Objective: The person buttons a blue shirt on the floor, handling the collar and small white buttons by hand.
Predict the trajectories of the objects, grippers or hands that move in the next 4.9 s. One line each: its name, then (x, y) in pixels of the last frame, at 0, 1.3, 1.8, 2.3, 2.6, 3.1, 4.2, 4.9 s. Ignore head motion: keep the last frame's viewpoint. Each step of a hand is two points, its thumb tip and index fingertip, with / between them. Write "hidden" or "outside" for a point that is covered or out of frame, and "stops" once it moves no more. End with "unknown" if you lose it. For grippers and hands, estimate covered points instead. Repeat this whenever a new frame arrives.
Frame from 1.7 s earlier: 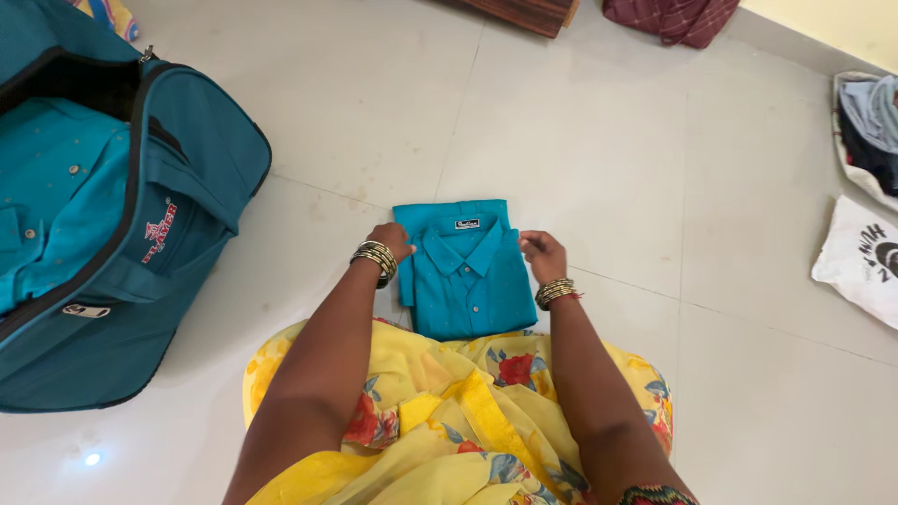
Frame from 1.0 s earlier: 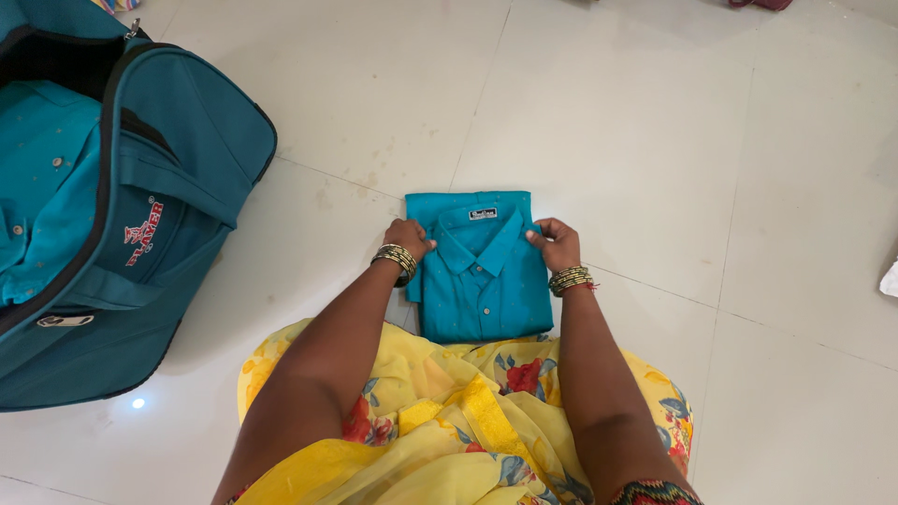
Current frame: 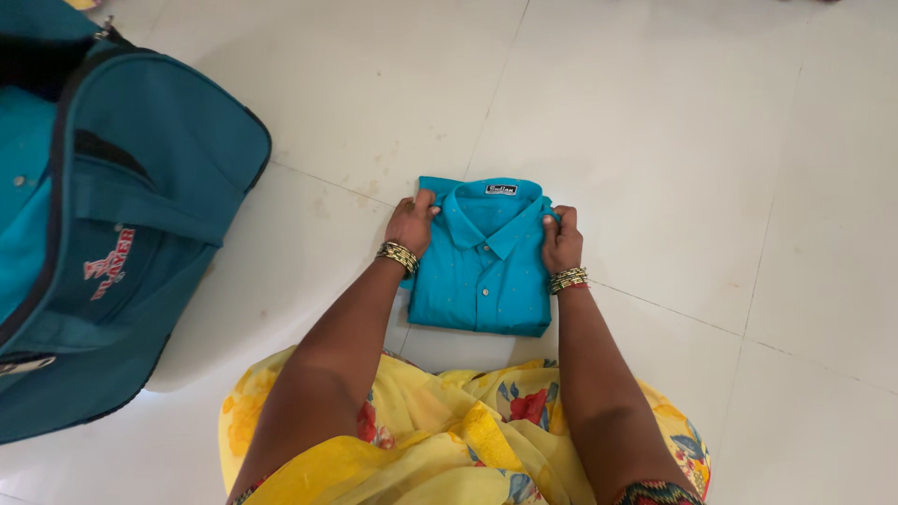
turquoise collared shirt: (481, 257) (469, 267) (477, 267) (474, 262) (478, 266) (478, 263) (473, 265) (455, 271)
left hand: (435, 207)/(432, 200) (491, 263)/(450, 230) (502, 318)/(447, 255) stops
right hand: (549, 216)/(554, 215) (508, 224)/(521, 205) (484, 234)/(494, 231) (490, 227)/(500, 226) (485, 236)/(498, 218) (475, 238)/(497, 226) (476, 319)/(511, 258) (437, 292)/(480, 238)

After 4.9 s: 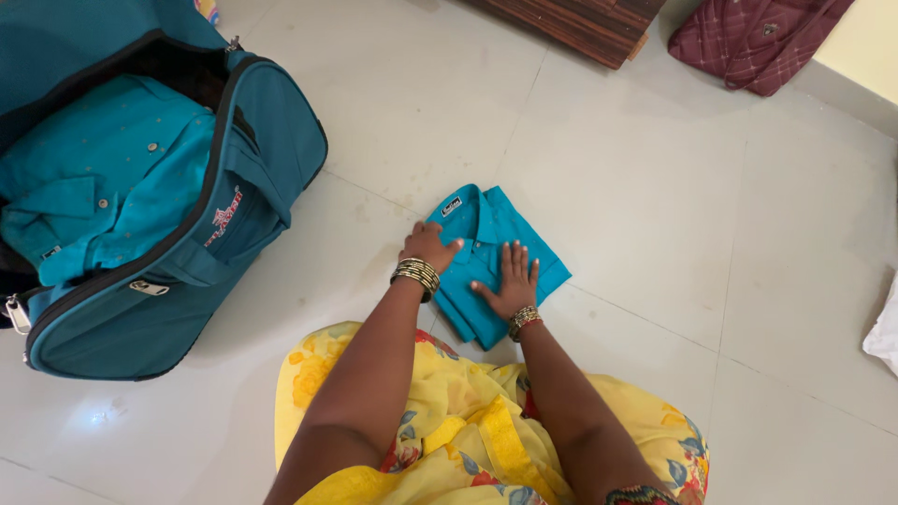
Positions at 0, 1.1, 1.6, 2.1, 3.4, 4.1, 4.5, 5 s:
turquoise collared shirt: (488, 267) (485, 268) (488, 268) (488, 275) (471, 230) (466, 235) (532, 240) (532, 257)
left hand: (459, 244)/(437, 227) (419, 244)/(417, 245) (439, 231)/(419, 222) (443, 220)/(425, 219) (411, 177)/(390, 174) (413, 181)/(396, 177) (426, 191)/(408, 186) (474, 255)/(459, 237)
right hand: (470, 285)/(509, 242) (489, 271)/(528, 243) (554, 272)/(559, 286) (519, 287)/(521, 278) (465, 247)/(489, 215) (439, 229)/(443, 212) (659, 229)/(654, 212) (585, 279)/(600, 263)

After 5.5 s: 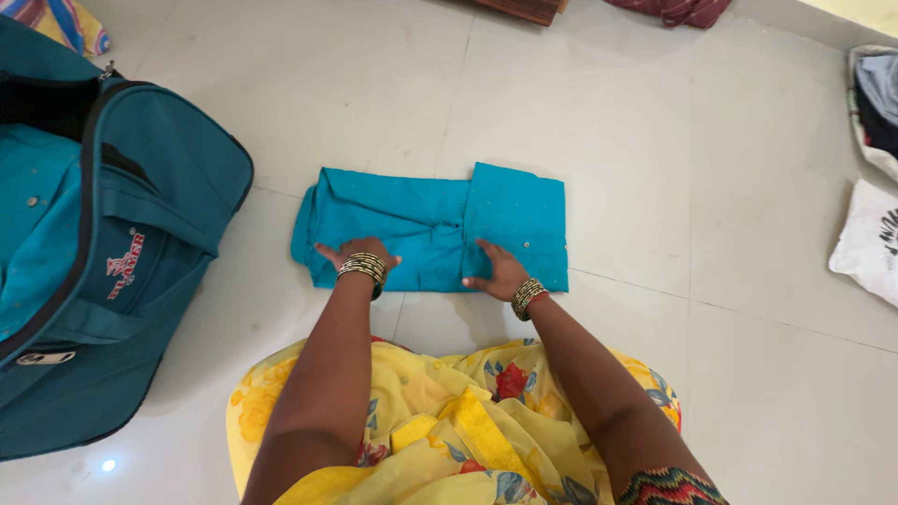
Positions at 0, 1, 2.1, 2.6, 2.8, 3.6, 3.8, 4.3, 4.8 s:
turquoise collared shirt: (435, 231) (454, 235) (471, 233) (467, 242) (461, 248) (467, 247) (463, 242) stops
left hand: (399, 263)/(374, 266) (409, 283)/(385, 254) (397, 274)/(376, 255) (392, 272)/(366, 261) (387, 262)/(366, 262) (390, 254)/(359, 221) (389, 259)/(365, 226) (397, 286)/(379, 266) (392, 287)/(373, 269)
right hand: (464, 285)/(479, 239) (596, 212)/(601, 221) (517, 270)/(520, 239) (543, 286)/(566, 245) (547, 277)/(561, 246) (550, 274)/(563, 248) (542, 276)/(560, 239) (491, 269)/(496, 233) (526, 272)/(537, 233)

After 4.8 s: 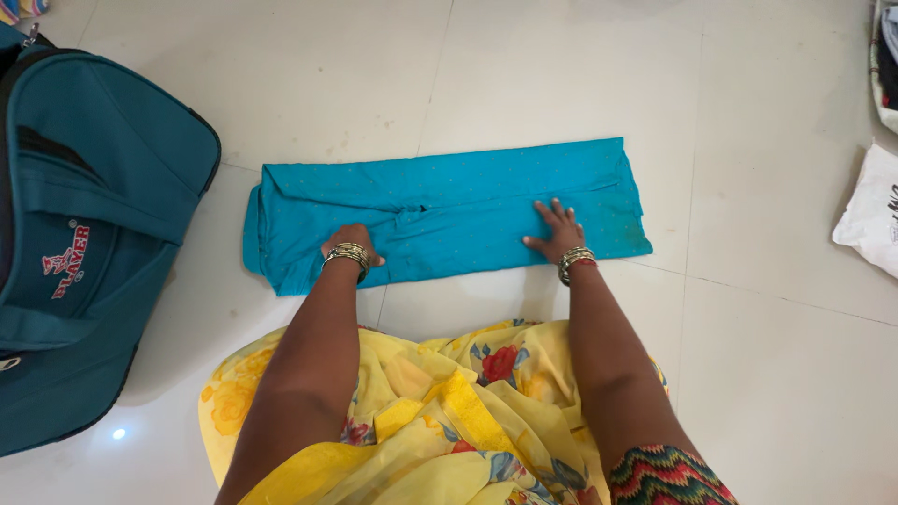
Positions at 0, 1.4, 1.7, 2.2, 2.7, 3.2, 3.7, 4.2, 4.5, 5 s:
turquoise collared shirt: (449, 215) (441, 210) (439, 215) (445, 225) (436, 220) (431, 217) (415, 212) (409, 208) stops
left hand: (382, 265)/(362, 248) (403, 219)/(379, 187) (401, 222)/(376, 191) (406, 222)/(380, 189) (426, 199)/(403, 170) (330, 176)/(304, 149) (281, 248)/(267, 250) (281, 258)/(271, 261) (279, 256)/(265, 257) (338, 269)/(292, 231)
right hand: (522, 246)/(533, 205) (402, 220)/(408, 187) (457, 197)/(464, 169) (480, 205)/(502, 172) (441, 211)/(462, 177) (446, 212)/(462, 180) (445, 211)/(464, 176) (448, 207)/(466, 173) stops

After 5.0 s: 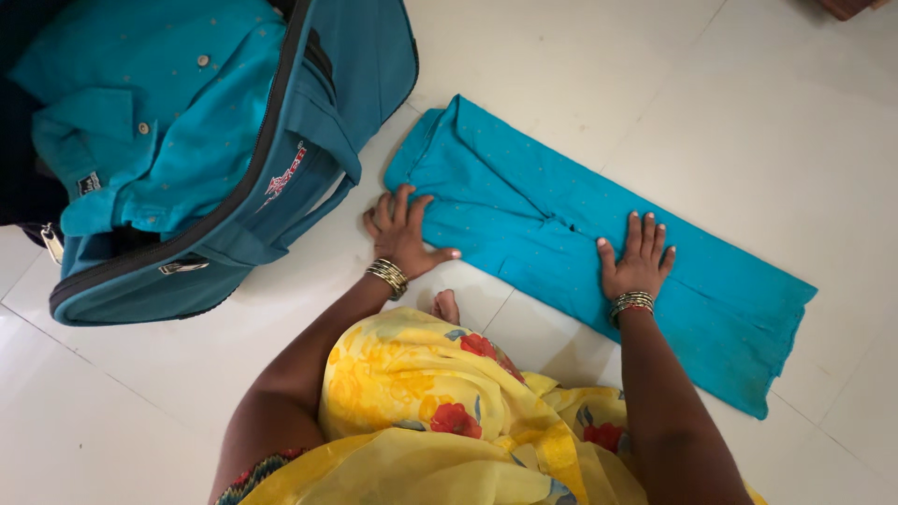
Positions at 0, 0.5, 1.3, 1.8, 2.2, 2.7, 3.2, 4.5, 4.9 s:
turquoise collared shirt: (595, 248) (593, 247) (590, 232) (576, 234) stops
left hand: (458, 259)/(426, 198) (452, 231)/(407, 179) (425, 218)/(390, 170) (430, 221)/(393, 170) (426, 221)/(389, 171) (422, 219)/(384, 171) (423, 222)/(387, 173) (415, 234)/(372, 183) (409, 233)/(368, 188)
right hand: (602, 242)/(636, 215) (603, 240)/(639, 214) (606, 231)/(642, 204) (482, 277)/(491, 238) (438, 283)/(441, 240) (468, 304)/(484, 259) (521, 328)/(545, 283) (700, 390)/(709, 358) (731, 397)/(747, 377)

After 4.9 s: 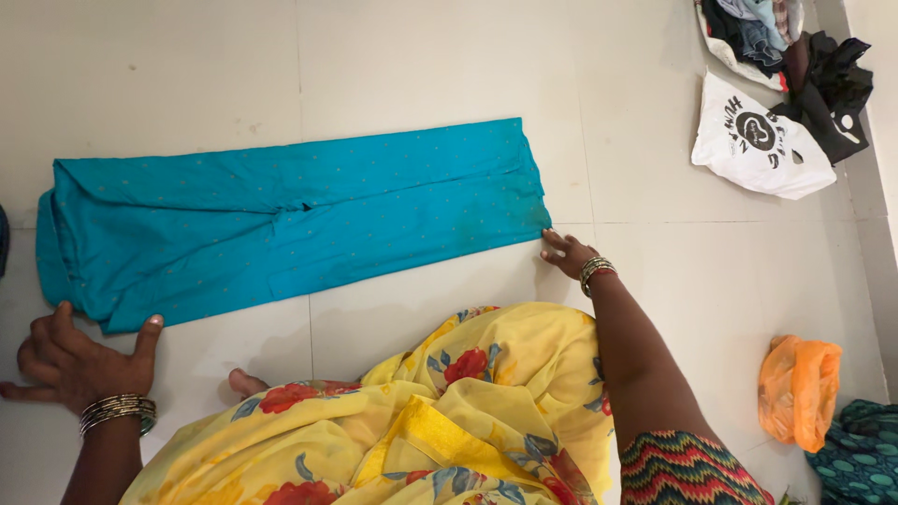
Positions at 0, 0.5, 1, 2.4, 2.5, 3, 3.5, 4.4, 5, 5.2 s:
turquoise collared shirt: (312, 220) (312, 220) (312, 220) (391, 234) (388, 232) (382, 229) (369, 229) (391, 218) (389, 208) (390, 207)
left hand: (158, 327)/(62, 318) (165, 327)/(100, 311) (168, 288)/(131, 276) (220, 209)/(183, 172) (213, 211)/(182, 173) (221, 210)/(181, 177) (201, 215)/(155, 181) (201, 199)/(153, 161) (201, 183)/(157, 146) (204, 179)/(158, 142)
right hand: (543, 256)/(546, 232) (538, 278)/(541, 249) (541, 294)/(553, 270) (192, 218)/(192, 166) (200, 211)/(202, 167) (355, 196)/(354, 164) (488, 180)/(497, 158) (523, 175)/(533, 159) (520, 172)/(532, 160) (515, 174)/(527, 157)

